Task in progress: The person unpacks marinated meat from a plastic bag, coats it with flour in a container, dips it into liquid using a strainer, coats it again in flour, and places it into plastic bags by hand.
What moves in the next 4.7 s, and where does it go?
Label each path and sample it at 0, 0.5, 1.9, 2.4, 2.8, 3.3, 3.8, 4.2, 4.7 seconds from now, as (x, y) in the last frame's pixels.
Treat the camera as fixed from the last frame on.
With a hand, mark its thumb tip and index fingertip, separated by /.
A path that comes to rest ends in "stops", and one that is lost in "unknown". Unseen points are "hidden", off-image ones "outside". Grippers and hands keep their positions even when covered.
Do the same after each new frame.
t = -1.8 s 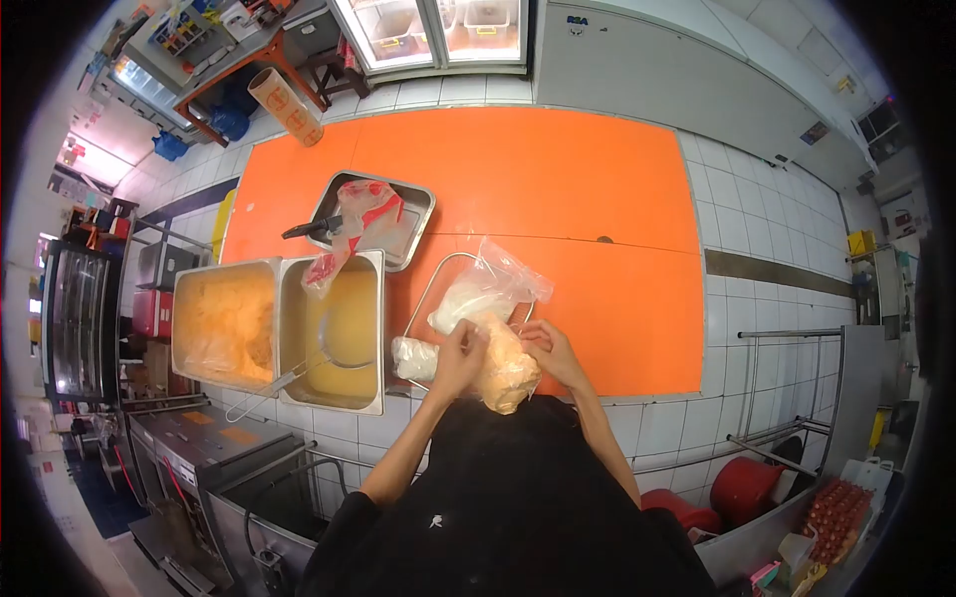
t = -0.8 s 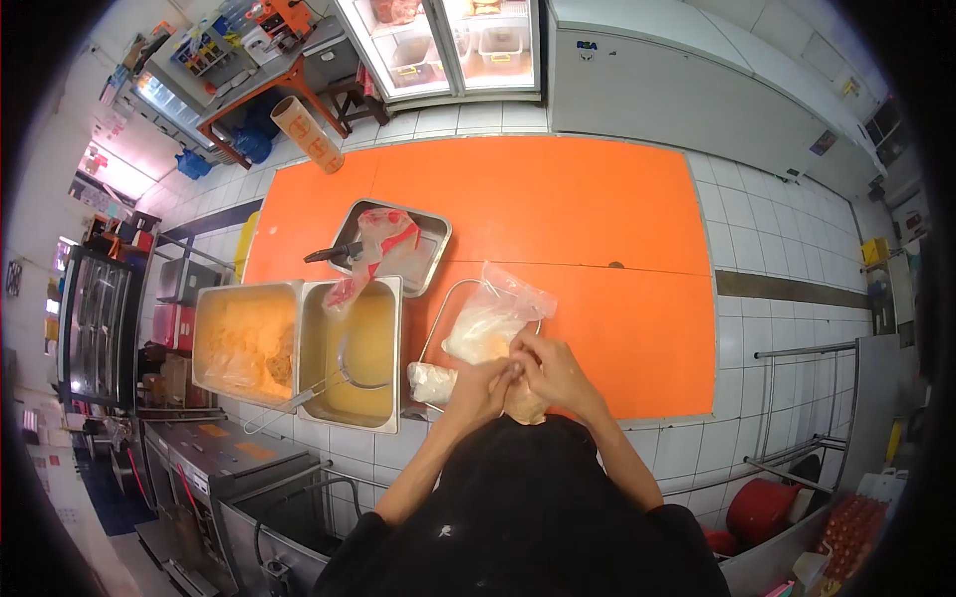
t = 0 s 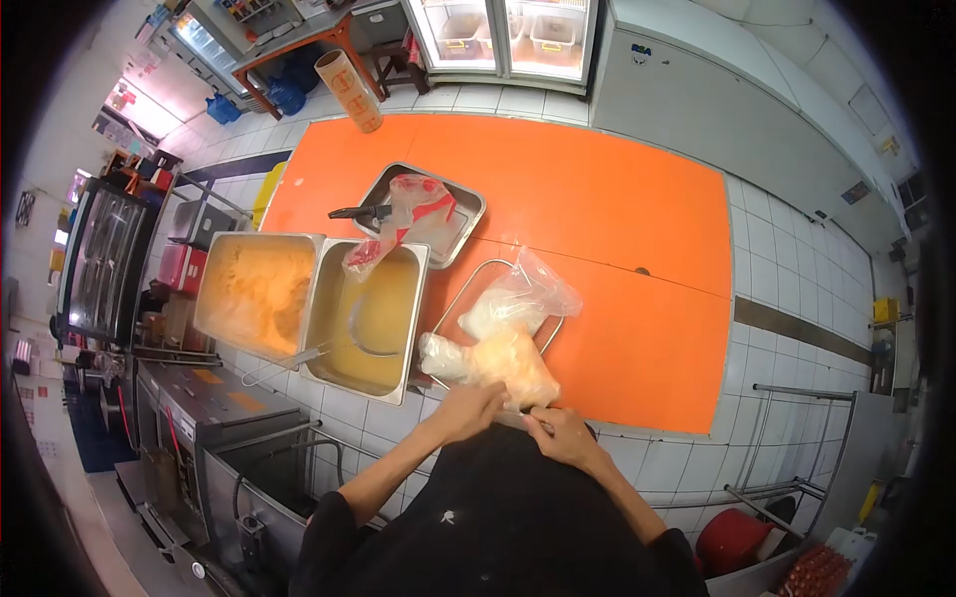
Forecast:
clear plastic bag of orange flour: (512, 367) (506, 372) (508, 385) (442, 340) (302, 294) (386, 307) (263, 256) (249, 272) (247, 267)
strip of clear plastic wrap: hidden hidden (560, 337) (547, 328) (576, 360) hidden hidden hidden hidden
left hand: (504, 397)/(498, 398) (488, 414)/(469, 417) (506, 358)/(499, 350) (370, 307)/(372, 318) (230, 229)/(250, 250) (286, 266)/(300, 280) (194, 283)/(198, 273) (243, 295)/(245, 290) (245, 283)/(250, 279)
right hand: (528, 420)/(532, 425) (543, 363)/(546, 343) (571, 349)/(561, 341) (569, 332)/(565, 337) (613, 375)/(608, 385) (466, 351)/(436, 309) (318, 256)/(337, 220) (232, 283)/(240, 257) (230, 278)/(237, 253)

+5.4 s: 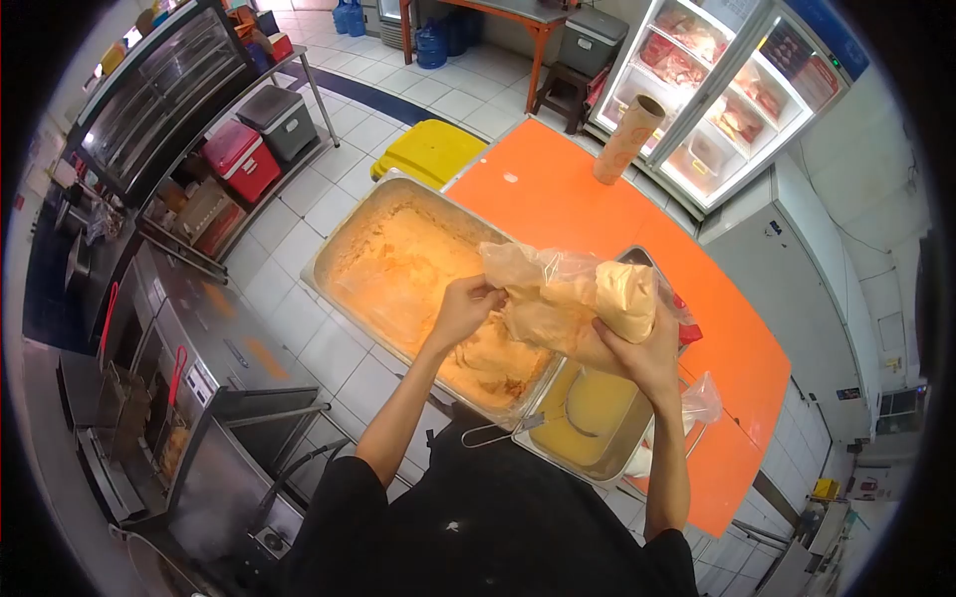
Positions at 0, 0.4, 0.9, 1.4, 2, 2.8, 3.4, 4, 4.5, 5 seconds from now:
clear plastic bag of orange flour: (575, 303) (583, 305) (580, 309) (566, 315) (632, 314) (589, 299) (651, 280) (665, 249) (769, 433) (721, 485)
strip of clear plastic wrap: hidden hidden hidden hidden hidden hidden hidden (635, 340) (849, 469) (827, 492)
left hand: (505, 298)/(511, 290) (515, 294)/(522, 288) (513, 292)/(520, 284) (503, 300)/(508, 295) (615, 237)/(605, 228) (587, 196)/(569, 190) (647, 158)/(591, 157) (658, 154)/(597, 159) (792, 343)/(758, 370) (732, 444)/(719, 461)
right hand: (601, 322)/(621, 289) (609, 326)/(630, 298) (599, 332)/(620, 305) (598, 339)/(616, 303) (671, 350)/(661, 331) (613, 334)/(576, 312) (646, 315)/(635, 286) (637, 333)/(633, 320) (853, 485)/(851, 475) (838, 494)/(833, 490)

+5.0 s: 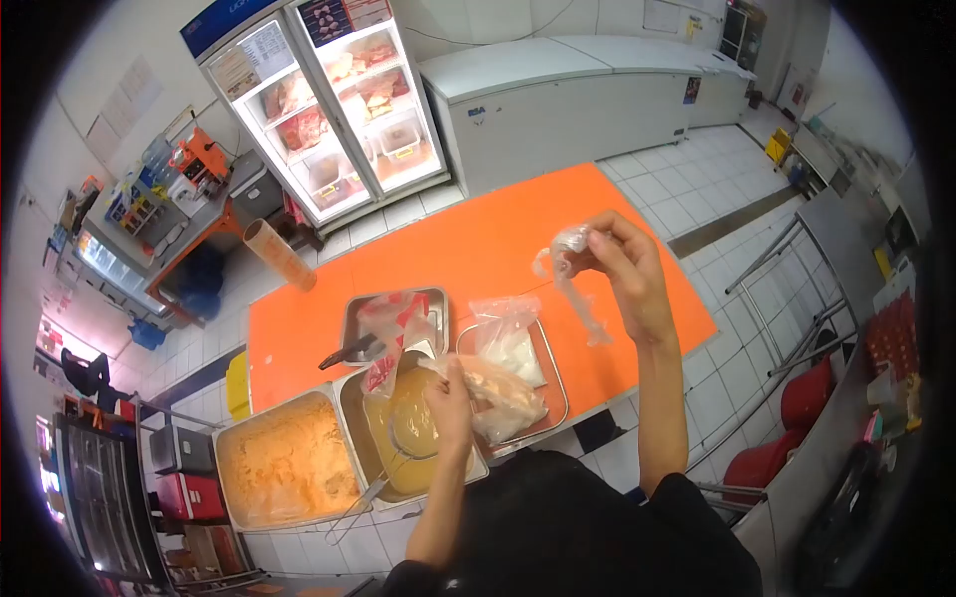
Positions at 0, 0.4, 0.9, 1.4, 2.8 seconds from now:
clear plastic bag of orange flour: (496, 397) (480, 378) (371, 468) hidden hidden
strip of clear plastic wrap: (568, 261) (468, 286) (263, 477) (221, 570) hidden
left hand: (455, 363)/(473, 382) (492, 364)/(479, 339) (245, 489)/(242, 480) (214, 575)/(208, 571) (172, 468)/(174, 467)
right hand: (592, 232)/(580, 242) (537, 255)/(515, 253) (288, 466)/(293, 470) (213, 558)/(220, 563) (253, 485)/(257, 485)

